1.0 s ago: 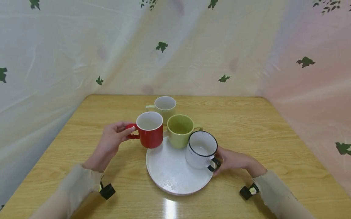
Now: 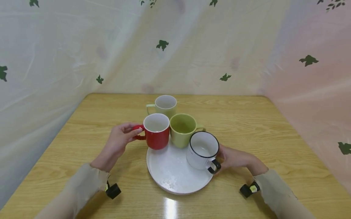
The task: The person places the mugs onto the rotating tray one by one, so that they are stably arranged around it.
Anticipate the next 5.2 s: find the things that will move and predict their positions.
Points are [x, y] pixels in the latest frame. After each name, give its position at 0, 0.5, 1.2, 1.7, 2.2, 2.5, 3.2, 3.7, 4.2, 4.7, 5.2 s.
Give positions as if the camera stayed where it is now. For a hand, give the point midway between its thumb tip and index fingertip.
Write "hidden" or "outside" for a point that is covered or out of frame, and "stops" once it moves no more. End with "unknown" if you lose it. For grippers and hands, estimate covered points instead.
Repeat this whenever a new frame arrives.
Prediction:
red mug with white interior: [157, 131] [163, 129] [171, 126] [176, 126] [175, 129] [175, 131] [178, 131] stops
yellow-green mug: [183, 130] [188, 130] [196, 133] [200, 137] [201, 137] [201, 137] [203, 139] stops
white mug with black rim: [203, 150] [203, 156] [201, 162] [197, 167] [197, 167] [197, 167] [195, 169] stops
left hand: [142, 127] [149, 125] [157, 123] [162, 123] [161, 126] [162, 127] [166, 128] stops

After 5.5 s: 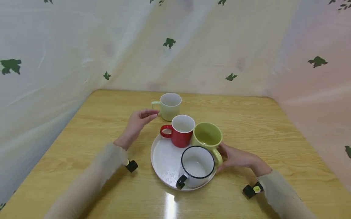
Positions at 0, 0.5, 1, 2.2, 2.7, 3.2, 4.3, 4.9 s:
pale green mug: [171, 106] [171, 106] [171, 106] [171, 106] [169, 106] [161, 107] [148, 118] [149, 126]
left hand: [158, 113] [152, 99] [156, 101] [159, 103] [157, 103] [148, 104] [131, 115] [132, 124]

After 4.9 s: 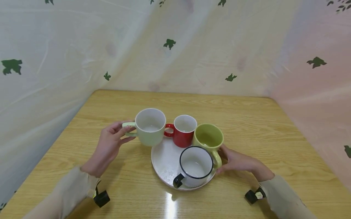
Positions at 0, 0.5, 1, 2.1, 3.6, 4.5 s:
red mug with white interior: [184, 131] [187, 131] [194, 131] [202, 134] stops
pale green mug: [150, 127] [156, 127] [167, 125] [178, 124] [177, 130] [176, 132]
yellow-green mug: [208, 140] [209, 143] [210, 152] [207, 159] stops
white mug with black rim: [196, 167] [193, 168] [184, 167] [175, 164] stops
left hand: [133, 124] [139, 124] [151, 121] [162, 119] [163, 130] [159, 135]

